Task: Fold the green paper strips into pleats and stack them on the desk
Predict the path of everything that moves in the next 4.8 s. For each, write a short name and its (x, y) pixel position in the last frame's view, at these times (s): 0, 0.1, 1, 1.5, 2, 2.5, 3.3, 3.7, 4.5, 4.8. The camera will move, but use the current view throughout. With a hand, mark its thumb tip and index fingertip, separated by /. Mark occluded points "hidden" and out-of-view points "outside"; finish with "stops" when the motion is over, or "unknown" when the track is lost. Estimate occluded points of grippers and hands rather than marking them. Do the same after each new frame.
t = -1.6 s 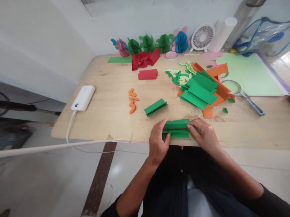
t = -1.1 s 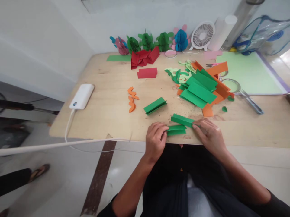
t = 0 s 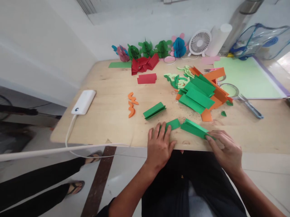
folded green paper strip: (195, 129) (196, 127) (180, 118) (180, 118) (180, 118) (184, 121) (153, 138) (163, 132) (168, 122) (171, 126)
folded green paper strip: (171, 125) (171, 126) (162, 128) (165, 128) (167, 127) (176, 125) (167, 127) (188, 112) (191, 87) (191, 91)
pile of green paper strips: (198, 93) (198, 93) (198, 93) (198, 93) (198, 93) (198, 93) (198, 93) (198, 93) (201, 75) (197, 80)
left hand: (174, 140)/(170, 127) (175, 141)/(171, 127) (174, 141)/(175, 128) (173, 142)/(173, 128) (165, 145)/(161, 131) (173, 120)/(176, 119) (143, 151)/(145, 148) (153, 145)/(156, 142) (159, 133)/(162, 132) (163, 132)/(167, 132)
right hand: (207, 138)/(206, 138) (207, 137)/(206, 137) (169, 138)/(161, 125) (171, 136)/(167, 123) (178, 135)/(173, 125) (193, 130)/(194, 119) (172, 127)/(170, 126) (197, 114)/(197, 118) (202, 87)/(201, 87) (205, 107)/(202, 103)

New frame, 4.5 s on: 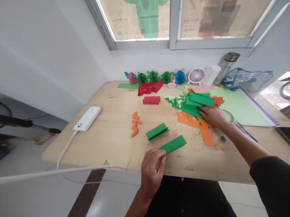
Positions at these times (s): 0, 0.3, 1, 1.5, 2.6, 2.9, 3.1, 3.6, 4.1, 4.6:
folded green paper strip: (173, 145) (175, 149) (176, 150) (176, 152) (176, 152) (176, 152) (176, 152) (177, 152) (177, 151) (177, 148)
pile of green paper strips: (199, 101) (197, 106) stops
left hand: (163, 156)/(167, 155) (167, 156)/(171, 156) (170, 157)/(172, 158) (172, 161)/(173, 158) (163, 162)/(171, 157) (167, 161)/(171, 157) (168, 159)/(171, 158) (167, 152)/(169, 153) (166, 147)/(165, 146) (165, 148)/(162, 143)
right hand: (201, 111)/(200, 111) (205, 130)/(202, 126) (192, 158)/(186, 155) (190, 158)/(185, 155) (189, 161)/(185, 156) (189, 161)/(185, 156) (189, 161)/(184, 156) (188, 153)/(186, 156) (190, 150)/(188, 151) (190, 150)/(191, 154)

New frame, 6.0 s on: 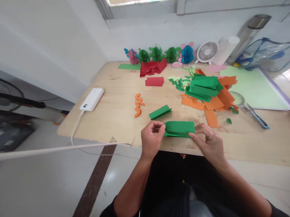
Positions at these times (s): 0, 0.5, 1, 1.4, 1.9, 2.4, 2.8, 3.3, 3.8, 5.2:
left hand: (165, 126)/(164, 127) (162, 124)/(160, 125) (163, 125)/(160, 126) (162, 125)/(160, 126) (162, 124)/(160, 125) (166, 141)/(169, 137) (171, 133)/(173, 133) (185, 138)/(184, 135) (182, 133)/(183, 135) (178, 136)/(181, 137)
right hand: (190, 133)/(195, 138) (189, 135)/(193, 137) (193, 133)/(192, 136) (192, 134)/(191, 136) (197, 129)/(195, 132) (195, 137)/(192, 134) (196, 138)/(193, 136) (195, 139)/(192, 136) (194, 137)/(191, 135) (192, 137)/(190, 134)

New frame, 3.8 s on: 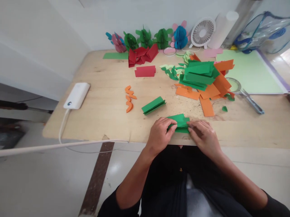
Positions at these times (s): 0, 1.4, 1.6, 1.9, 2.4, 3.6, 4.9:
folded green paper strip: (178, 122) (176, 122) (176, 122) (175, 123) (175, 123) (172, 126) (173, 126)
left hand: (177, 126)/(178, 127) (173, 128)/(176, 129) (173, 129)/(176, 129) (171, 130)/(174, 130) (170, 132)/(174, 129) (162, 131)/(163, 126) (169, 133)/(172, 130)
right hand: (189, 128)/(187, 126) (188, 128)/(185, 126) (187, 128)/(185, 126) (186, 126)/(185, 128) (181, 129)/(180, 124) (177, 128)/(181, 135) (177, 128)/(178, 134)

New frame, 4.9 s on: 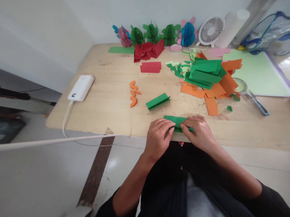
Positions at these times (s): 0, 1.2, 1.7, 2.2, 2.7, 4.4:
folded green paper strip: (178, 122) (180, 124) (184, 125) (184, 125) (183, 124) (180, 125)
left hand: (173, 128)/(176, 127) (175, 128)/(177, 132) (179, 131)/(181, 131) (180, 133)/(181, 130) (180, 128)/(180, 130) (168, 126)/(167, 127)
right hand: (181, 125)/(181, 131) (181, 126)/(180, 130) (188, 131)/(185, 129) (187, 135)/(185, 131) (189, 130)/(186, 131) (213, 200)/(210, 190)

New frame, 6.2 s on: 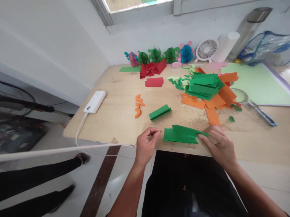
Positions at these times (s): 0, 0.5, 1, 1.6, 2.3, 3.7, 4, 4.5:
folded green paper strip: (174, 136) (179, 137) (171, 134) (171, 134) (171, 134) (160, 131) (163, 131) (159, 131)
folded green paper strip: (191, 133) (196, 138) (208, 139) (210, 139) (209, 140) (221, 128) stops
folded green paper strip: hidden hidden (182, 136) (182, 136) (177, 132) (175, 132) (179, 134) (188, 137)
left hand: (160, 132)/(161, 132) (168, 134)/(171, 136) (191, 161)/(197, 155) (222, 173)/(217, 148) (207, 162)/(198, 140) (165, 141)/(169, 140) (166, 141)/(169, 140) (153, 136)/(155, 137)
right hand: (198, 136)/(202, 140) (200, 138)/(204, 146) (212, 142)/(217, 147) (226, 143)/(226, 136) (224, 159)/(222, 147) (184, 138)/(181, 140) (183, 138)/(186, 144) (197, 146)/(203, 152)

